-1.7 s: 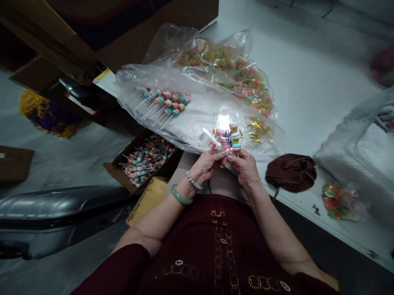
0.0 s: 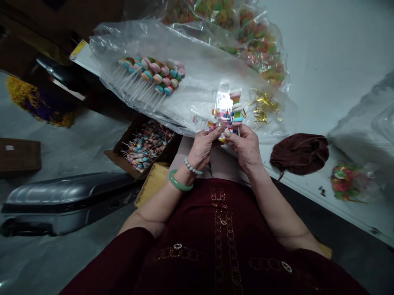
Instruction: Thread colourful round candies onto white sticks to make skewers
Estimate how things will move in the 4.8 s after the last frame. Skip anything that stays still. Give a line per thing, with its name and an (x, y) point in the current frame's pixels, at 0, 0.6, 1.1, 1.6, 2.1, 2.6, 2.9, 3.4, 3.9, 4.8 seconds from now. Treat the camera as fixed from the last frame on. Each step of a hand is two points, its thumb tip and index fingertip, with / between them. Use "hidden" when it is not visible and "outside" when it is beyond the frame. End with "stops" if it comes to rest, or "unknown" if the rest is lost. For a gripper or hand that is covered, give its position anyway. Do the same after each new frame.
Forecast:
colourful candy skewer: (236, 111) (235, 115) (237, 115) (221, 132) (220, 132) (218, 135) (216, 133) (221, 134) (214, 133) (199, 120)
clear printed candy wrapper: (220, 131) (218, 130) (222, 132) (201, 121) (188, 116) (193, 119) (194, 119) (202, 112) (194, 116) (174, 102)
left hand: (224, 127)/(222, 128) (228, 128)/(222, 135) (226, 128)/(224, 131) (196, 112)/(200, 118) (199, 114)/(200, 121) (202, 119)/(204, 123) (207, 122)/(207, 125) (208, 120)/(215, 123) (211, 123)/(213, 127) (184, 95)/(188, 107)
right hand: (227, 131)/(229, 128) (227, 130)/(228, 133) (231, 129)/(233, 136) (234, 149)/(229, 147) (234, 149)/(229, 145) (228, 148)/(225, 147) (228, 149)/(225, 146) (224, 153)/(224, 151) (218, 152)/(220, 146) (204, 137)/(211, 132)

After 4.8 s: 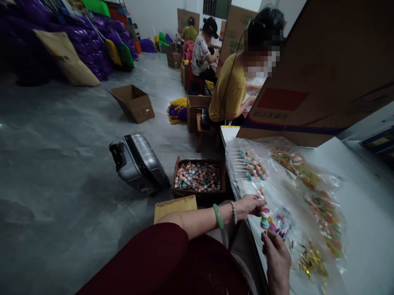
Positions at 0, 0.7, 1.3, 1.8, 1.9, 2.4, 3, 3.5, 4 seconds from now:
colourful candy skewer: (265, 218) (273, 223) (281, 229) (290, 239) (288, 237) (284, 234) (284, 235) (284, 239) (277, 233)
clear printed candy wrapper: (261, 197) (277, 199) (276, 206) (291, 218) (290, 217) (276, 207) (284, 211) (288, 219) (280, 211)
left hand: (271, 202)/(265, 206) (283, 212)/(283, 215) (284, 209)/(283, 210) (298, 224)/(294, 222) (297, 223)/(294, 220) (281, 206)/(278, 206) (291, 218)/(284, 214) (296, 229)/(287, 227) (286, 216)/(280, 216)
right hand: (263, 233)/(264, 232) (275, 236)/(272, 242) (285, 248)/(282, 248) (295, 262)/(293, 265) (292, 260)/(293, 267) (290, 255)/(288, 258) (287, 257)/(280, 254) (285, 253)/(281, 254) (278, 248)/(275, 251)

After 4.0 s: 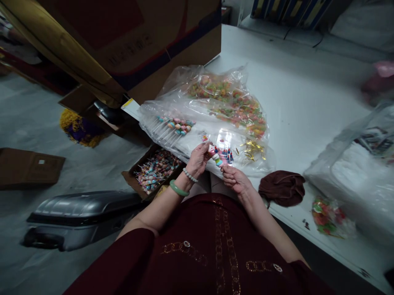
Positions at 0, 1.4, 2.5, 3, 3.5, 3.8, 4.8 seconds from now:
colourful candy skewer: (217, 158) (219, 159) (214, 160) (219, 161) (224, 162) (223, 158) (218, 158)
clear printed candy wrapper: (206, 142) (206, 145) (207, 147) (213, 147) (220, 147) (214, 143) (205, 146)
left hand: (210, 142)/(210, 145) (215, 147)/(212, 154) (214, 154)/(212, 150) unknown

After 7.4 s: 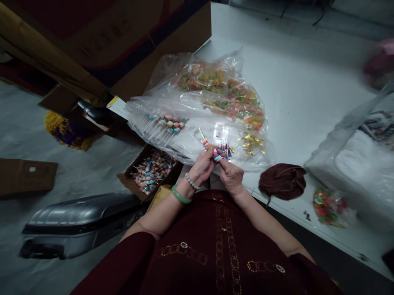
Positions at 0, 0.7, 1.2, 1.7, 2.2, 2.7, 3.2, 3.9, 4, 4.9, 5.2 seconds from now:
left hand: (216, 145)/(218, 148) (205, 139)/(205, 142) (210, 140)/(213, 144) (215, 145)/(219, 148) (220, 150)/(222, 155) (218, 154)/(216, 155) (212, 145)/(215, 148) (220, 149)/(221, 153) (221, 150)/(221, 154) (222, 150)/(223, 155) (205, 132)/(209, 135)
right hand: (221, 164)/(217, 163) (221, 164)/(218, 165) (221, 162)/(218, 164) (221, 163)/(218, 163) (220, 161)/(220, 163) (222, 159)/(222, 160) (220, 160)/(221, 164) (220, 157)/(224, 164) (220, 158)/(225, 164) (222, 153)/(226, 162) (221, 155)/(222, 162)

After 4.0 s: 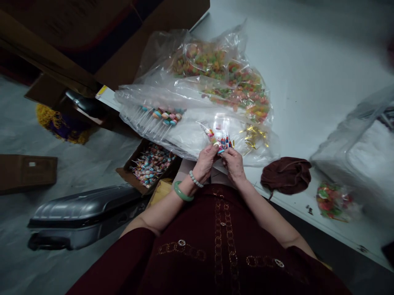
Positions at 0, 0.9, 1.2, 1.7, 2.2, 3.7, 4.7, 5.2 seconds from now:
colourful candy skewer: (218, 147) (217, 145) (215, 147) (212, 147) (211, 142) (215, 141) (217, 143) (213, 139)
clear printed candy wrapper: (211, 135) (211, 136) (206, 136) (206, 136) (205, 133) (209, 131) (208, 138) (203, 125)
left hand: (221, 144)/(221, 149) (222, 145)/(223, 150) (203, 125)/(207, 127) (209, 126)/(209, 130) (203, 121)/(206, 129) (213, 142)/(215, 145) (219, 149)/(216, 154) (211, 133)/(213, 136)
right hand: (220, 153)/(225, 159) (222, 147)/(226, 157) (221, 150)/(222, 157) (215, 149)/(219, 156) (216, 152)/(215, 152) (216, 149)/(215, 149) (220, 146)/(219, 148) (217, 146)/(216, 152)

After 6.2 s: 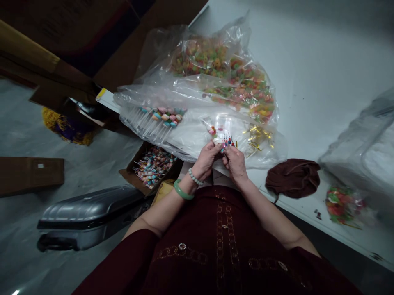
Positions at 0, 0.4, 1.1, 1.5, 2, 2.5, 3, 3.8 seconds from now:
left hand: (225, 143)/(223, 145) (219, 139)/(220, 145) (214, 140)/(215, 141) (215, 143)/(217, 138) (222, 144)/(225, 144) (223, 151)/(223, 150) (219, 150)/(218, 150) (221, 154)/(220, 159)
right hand: (224, 145)/(223, 153) (222, 151)/(222, 156) (222, 154)/(220, 153) (219, 153)/(219, 159) (219, 150)/(219, 151) (222, 150)/(223, 156) (221, 156)/(219, 154) (218, 151)/(225, 156)

